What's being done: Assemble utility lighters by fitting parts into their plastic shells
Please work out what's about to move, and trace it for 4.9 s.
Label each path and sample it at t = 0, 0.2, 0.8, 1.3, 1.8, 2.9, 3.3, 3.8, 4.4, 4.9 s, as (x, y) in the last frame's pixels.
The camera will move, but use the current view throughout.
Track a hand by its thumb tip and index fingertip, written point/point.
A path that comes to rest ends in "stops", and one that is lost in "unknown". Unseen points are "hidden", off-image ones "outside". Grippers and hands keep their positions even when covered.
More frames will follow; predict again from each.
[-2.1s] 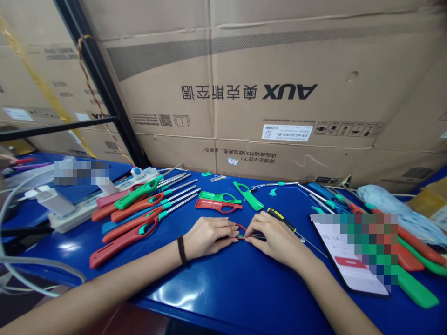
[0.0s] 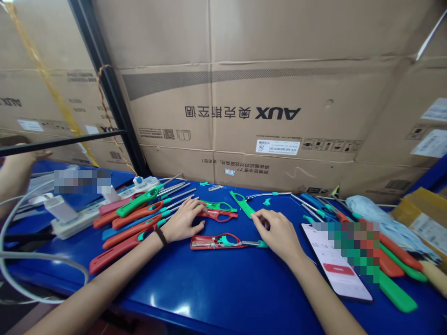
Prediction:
red plastic shell half: (217, 215) (215, 217) (215, 225) (214, 217) (216, 228) (208, 216) stops
left hand: (203, 222)/(208, 217) (205, 221)/(205, 222) (208, 228)/(210, 217) (206, 214)/(211, 215) (207, 217)/(212, 224) (207, 224)/(208, 213) (214, 251)/(220, 235) stops
right hand: (254, 215)/(254, 222) (253, 216)/(253, 224) (246, 225)/(244, 228) (245, 227)/(235, 214) (238, 238)/(233, 229) (245, 245)/(245, 245) (246, 246)/(243, 244) (250, 246)/(242, 253) (251, 246)/(244, 255) (248, 246)/(239, 252)

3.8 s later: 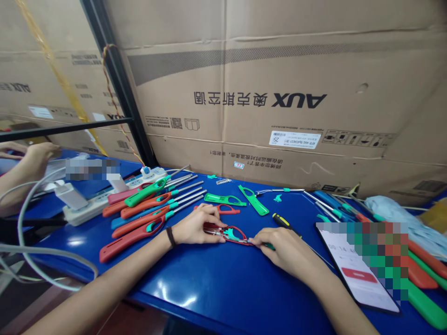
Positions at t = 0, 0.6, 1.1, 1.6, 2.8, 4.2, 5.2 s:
red plastic shell half: (221, 210) (221, 210) (221, 210) (221, 210) (216, 213) (223, 228) (223, 233)
left hand: (225, 243)/(228, 230) (226, 243)/(228, 230) (226, 243)/(228, 230) (224, 233)/(227, 221) (212, 219)/(209, 210) (220, 239)/(224, 225) (213, 241)/(221, 230)
right hand: (261, 244)/(252, 250) (262, 244)/(254, 252) (259, 243)/(250, 249) (255, 242)/(246, 229) (261, 225)/(254, 225) (247, 242)/(239, 234) (248, 243)/(242, 239)

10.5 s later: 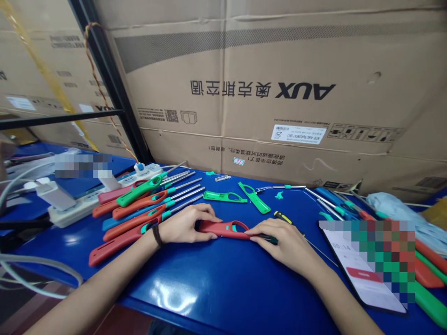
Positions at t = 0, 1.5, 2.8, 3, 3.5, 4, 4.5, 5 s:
left hand: (215, 238)/(225, 224) (217, 238)/(224, 224) (221, 236)/(226, 224) (221, 236)/(227, 225) (220, 235)/(227, 224) (227, 242)/(236, 227) (232, 241)/(240, 226) (232, 241)/(242, 222)
right hand: (255, 238)/(247, 236) (253, 235)/(245, 234) (249, 238)/(244, 229) (249, 238)/(243, 230) (250, 239)/(243, 229) (248, 245)/(242, 241) (250, 238)/(244, 237) (250, 235)/(245, 234)

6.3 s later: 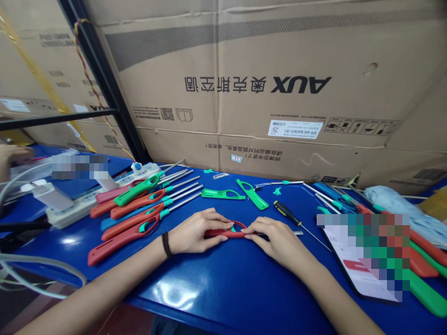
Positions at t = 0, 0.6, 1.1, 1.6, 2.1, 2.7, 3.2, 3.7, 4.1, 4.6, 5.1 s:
red lighter body with metal nozzle: (228, 234) (228, 231) (229, 226) (227, 227) (222, 230) (221, 230) (231, 220) (222, 230) (221, 223) (217, 225) (216, 225)
red plastic shell half: (226, 230) (227, 227) (228, 223) (226, 225) (221, 227) (220, 227) (230, 218) (221, 226) (219, 221) (216, 222) (215, 222)
left hand: (226, 239)/(237, 228) (224, 236)/(236, 227) (224, 231)/(230, 222) (223, 232)/(230, 224) (231, 238)/(236, 229) (232, 238)/(237, 231) (218, 221)/(222, 216) (231, 236)/(235, 229) (229, 230)/(232, 221) stops
right hand: (249, 235)/(242, 236) (256, 235)/(255, 230) (254, 231)/(247, 221) (250, 233)/(246, 230) (243, 235)/(239, 236) (244, 236)/(240, 236) (257, 226)/(253, 224) (242, 237)/(238, 234) (248, 230)/(243, 226) (247, 232)/(240, 229) (245, 232)/(239, 229)

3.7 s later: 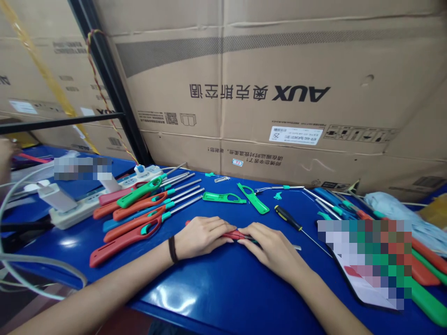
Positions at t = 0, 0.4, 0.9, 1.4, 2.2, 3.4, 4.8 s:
red lighter body with metal nozzle: (223, 234) (222, 227) (219, 228) (218, 228) (217, 230) (220, 233) (216, 246)
red plastic shell half: (222, 230) (220, 224) (217, 225) (216, 225) (215, 227) (219, 230) (211, 247)
left hand: (232, 240)/(236, 232) (230, 234)/(233, 225) (231, 236)/(232, 229) (231, 235)/(231, 227) (230, 239)/(233, 232) (233, 239)/(233, 233) (240, 238)/(234, 247)
right hand: (243, 241)/(239, 238) (249, 234)/(245, 230) (249, 236)/(241, 233) (247, 236)/(240, 233) (245, 238)/(240, 236) (244, 237)/(239, 238) (247, 243)/(244, 239)

